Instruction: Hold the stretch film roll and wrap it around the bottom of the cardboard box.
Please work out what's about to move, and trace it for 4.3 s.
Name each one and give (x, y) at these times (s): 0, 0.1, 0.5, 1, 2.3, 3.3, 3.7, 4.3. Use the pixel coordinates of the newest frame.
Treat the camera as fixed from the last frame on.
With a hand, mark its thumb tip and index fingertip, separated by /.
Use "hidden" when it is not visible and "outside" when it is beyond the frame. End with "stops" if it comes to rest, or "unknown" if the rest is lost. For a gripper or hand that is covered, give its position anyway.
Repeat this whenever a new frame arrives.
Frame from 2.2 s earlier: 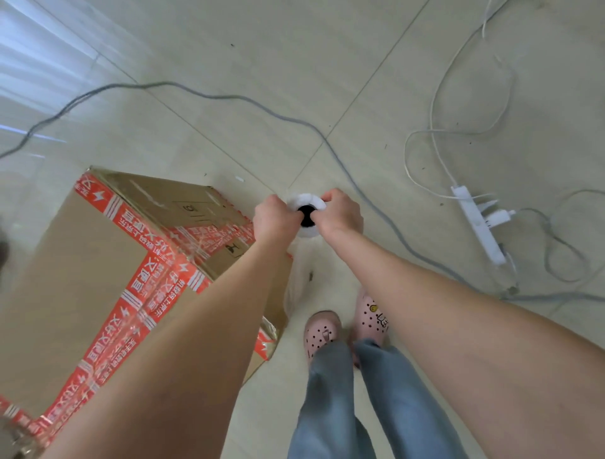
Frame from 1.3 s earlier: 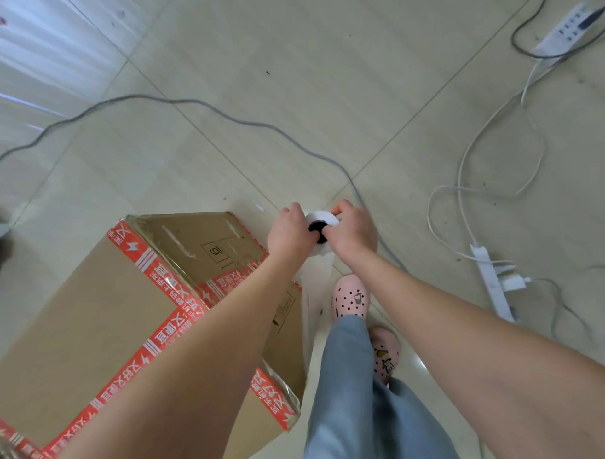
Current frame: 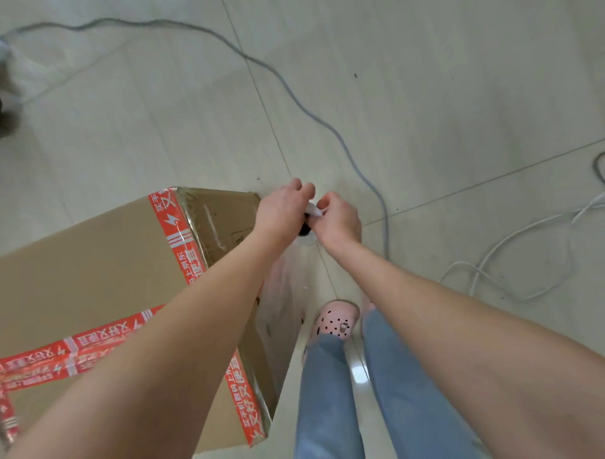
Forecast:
white stretch film roll: (306, 224) (304, 220) (281, 179) (292, 176) (201, 148) (165, 132) (149, 140) (100, 140)
left hand: (302, 212)/(303, 195) (301, 204)/(300, 193) (267, 176)/(260, 177) (284, 172)/(279, 148) (196, 146)/(183, 154) (155, 139)/(152, 144) (136, 136)/(137, 131) (100, 148)/(93, 153)
right hand: (312, 215)/(317, 209) (311, 206)/(313, 202) (284, 177)/(295, 165) (295, 169)/(294, 162) (207, 146)/(214, 139) (160, 127)/(181, 112) (140, 130)/(147, 128) (94, 130)/(101, 120)

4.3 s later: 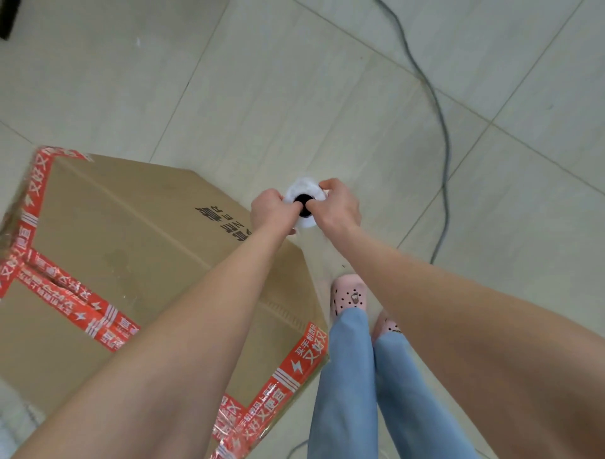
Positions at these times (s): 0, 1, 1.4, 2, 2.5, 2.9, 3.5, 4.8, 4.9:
white stretch film roll: (304, 203) (255, 153) (230, 147) (213, 128) (175, 128) (162, 113) (128, 107) (69, 132) (64, 135)
left hand: (296, 206)/(288, 207) (242, 157)/(238, 161) (225, 147)/(220, 145) (201, 135)/(200, 140) (165, 132)/(163, 141) (144, 115)/(142, 115) (112, 98)/(122, 98) (52, 132)/(45, 127) (44, 133)/(47, 130)
right hand: (312, 200)/(321, 182) (251, 148)/(278, 134) (229, 141)/(229, 133) (207, 117)/(215, 101) (174, 118)/(179, 108) (159, 111)/(181, 100) (125, 100)/(137, 96) (63, 124)/(72, 118) (55, 126)/(63, 120)

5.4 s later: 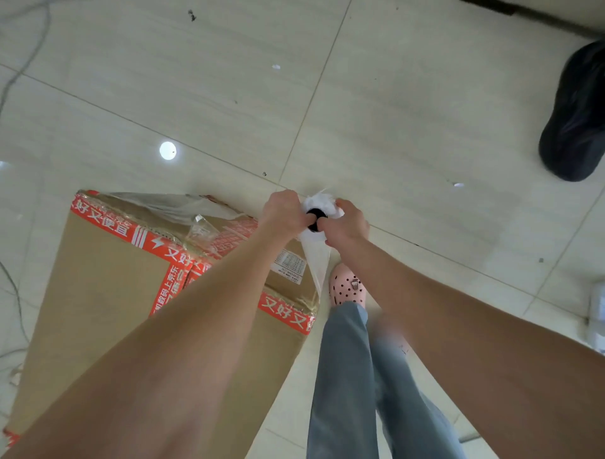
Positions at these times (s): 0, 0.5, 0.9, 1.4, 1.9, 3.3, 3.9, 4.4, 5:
white stretch film roll: (318, 217) (312, 192) (297, 175) (281, 149) (240, 143) (174, 145) (159, 138) (132, 133) (103, 154)
left hand: (308, 215)/(297, 215) (296, 192)/(293, 195) (288, 179)/(282, 177) (266, 147)/(270, 152) (231, 150)/(231, 160) (166, 148)/(169, 159) (138, 139)/(145, 133) (122, 139)/(124, 143) (92, 159)/(97, 165)
right hand: (321, 222)/(337, 198) (308, 201)/(334, 182) (300, 174)/(310, 158) (279, 144)/(308, 137) (241, 139)/(249, 126) (170, 142)/(187, 130) (155, 137)/(162, 122) (125, 122)/(134, 109) (96, 146)/(105, 141)

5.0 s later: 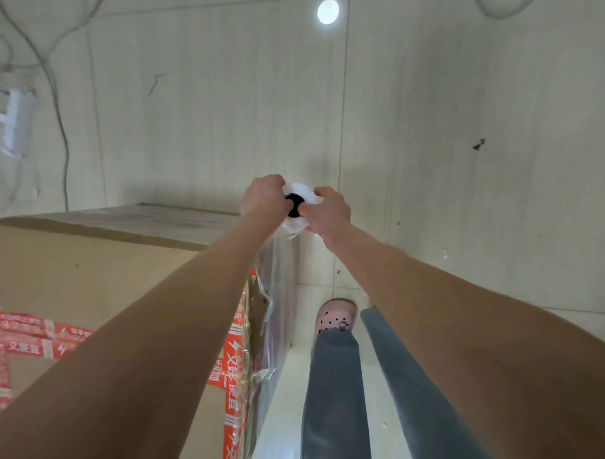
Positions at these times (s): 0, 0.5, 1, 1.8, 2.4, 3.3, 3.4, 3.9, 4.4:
white stretch film roll: (295, 205) (295, 206) (276, 183) (226, 153) (227, 138) (175, 106) (168, 100) (141, 97) (105, 103)
left hand: (286, 199)/(281, 196) (283, 191)/(295, 166) (262, 174)/(260, 173) (224, 157)/(219, 170) (209, 126)/(216, 130) (161, 106)/(165, 103) (156, 103)/(157, 102) (135, 105)/(129, 107) (100, 113)/(95, 117)
right hand: (301, 206)/(309, 193) (291, 213)/(302, 206) (279, 178)/(286, 163) (228, 150)/(246, 128) (221, 137)/(245, 116) (173, 93)/(178, 91) (165, 84)/(166, 85) (136, 79)/(132, 79) (98, 83)/(95, 83)

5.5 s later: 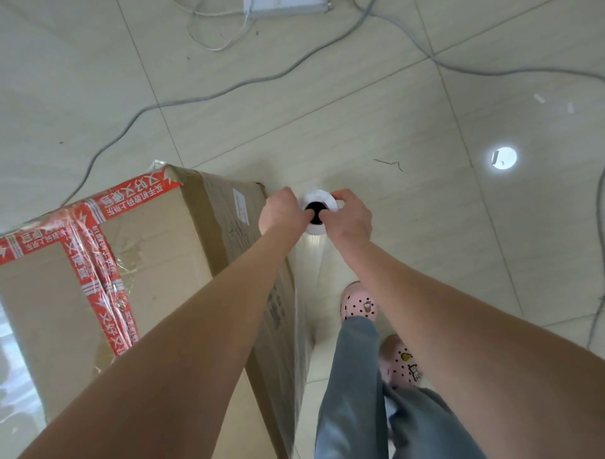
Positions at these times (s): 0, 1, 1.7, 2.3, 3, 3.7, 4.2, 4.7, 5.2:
white stretch film roll: (317, 212) (307, 171) (282, 153) (260, 131) (192, 137) (187, 132) (164, 125) (159, 113) (124, 115)
left hand: (308, 210)/(294, 206) (297, 171)/(287, 161) (274, 157)/(262, 159) (244, 127)/(239, 126) (181, 140)/(170, 140) (172, 127)/(170, 123) (160, 131)/(157, 146) (144, 114)/(138, 111) (123, 122)/(116, 131)
right hand: (325, 211)/(328, 196) (316, 167)/(314, 151) (287, 141)/(286, 131) (264, 127)/(270, 110) (196, 129)/(198, 117) (184, 131)/(200, 118) (162, 118)/(165, 107) (158, 107)/(156, 99) (124, 105)/(122, 96)

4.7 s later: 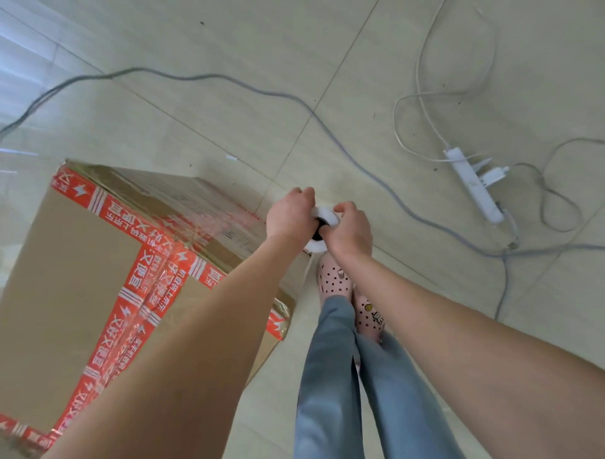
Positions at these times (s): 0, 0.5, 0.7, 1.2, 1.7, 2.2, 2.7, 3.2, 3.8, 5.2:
white stretch film roll: (320, 229) (295, 194) (300, 195) (283, 160) (271, 141) (228, 133) (210, 113) (185, 99) (145, 95) (76, 133)
left hand: (309, 215)/(307, 207) (288, 195)/(275, 196) (290, 189)/(292, 172) (274, 156)/(260, 157) (253, 133)/(254, 129) (223, 138)/(220, 151) (195, 112)/(191, 111) (175, 101)/(167, 91) (132, 97)/(128, 105) (60, 141)/(69, 142)
right hand: (324, 226)/(329, 210) (304, 192)/(309, 177) (301, 191)/(306, 180) (288, 159)/(297, 144) (275, 137)/(283, 122) (233, 127)/(237, 117) (211, 105)/(204, 98) (185, 98)/(178, 84) (142, 90)/(155, 79) (68, 123)/(74, 119)

